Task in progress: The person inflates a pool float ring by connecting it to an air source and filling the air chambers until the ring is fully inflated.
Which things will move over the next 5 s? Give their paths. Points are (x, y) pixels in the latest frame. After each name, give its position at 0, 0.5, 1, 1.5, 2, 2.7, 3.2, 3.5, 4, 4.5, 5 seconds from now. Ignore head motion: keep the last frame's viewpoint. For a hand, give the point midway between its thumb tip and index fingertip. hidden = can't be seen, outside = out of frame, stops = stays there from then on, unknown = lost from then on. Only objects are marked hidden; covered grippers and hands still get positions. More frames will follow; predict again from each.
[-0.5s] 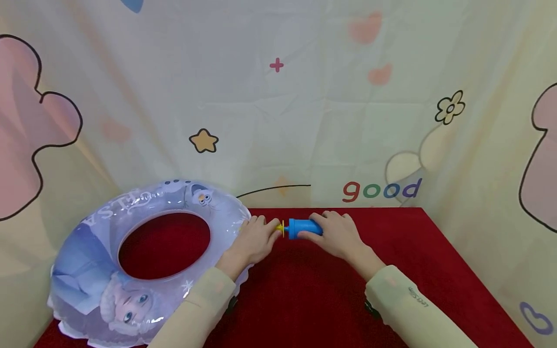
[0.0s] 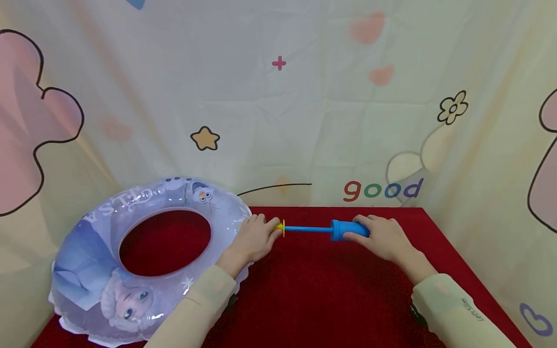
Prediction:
blue and yellow hand air pump: (340, 230) (332, 230) (297, 226) (335, 228) (340, 227) (302, 225) (344, 226) (343, 226) (296, 226) (321, 227) (344, 226)
right hand: (347, 226) (337, 225) (304, 222) (340, 223) (345, 220) (309, 220) (349, 221) (347, 220) (303, 221) (328, 223) (349, 221)

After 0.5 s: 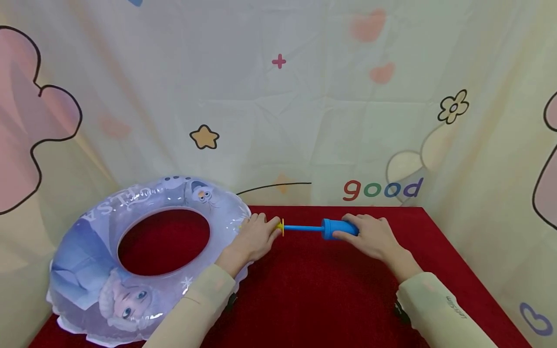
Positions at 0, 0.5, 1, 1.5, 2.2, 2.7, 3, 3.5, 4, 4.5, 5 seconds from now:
blue and yellow hand air pump: (332, 229) (297, 226) (334, 228) (340, 226) (302, 224) (344, 225) (343, 225) (296, 226) (321, 227) (344, 226) (299, 224)
right hand: (336, 224) (304, 221) (340, 223) (345, 219) (309, 219) (349, 220) (347, 220) (303, 221) (328, 223) (349, 221) (306, 218)

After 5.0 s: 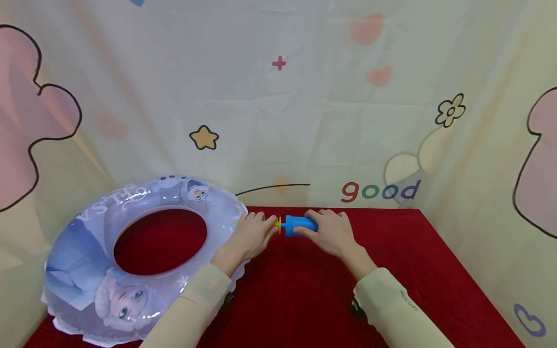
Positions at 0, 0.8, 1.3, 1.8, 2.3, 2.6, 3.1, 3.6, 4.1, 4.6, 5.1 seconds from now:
blue and yellow hand air pump: (296, 225) (340, 227) (327, 229) (293, 226) (330, 228) (344, 227) (324, 226) (298, 227) (344, 227) (320, 223) (301, 225)
right hand: (303, 220) (345, 222) (332, 224) (301, 222) (337, 224) (350, 225) (329, 222) (304, 223) (348, 223) (325, 219) (307, 220)

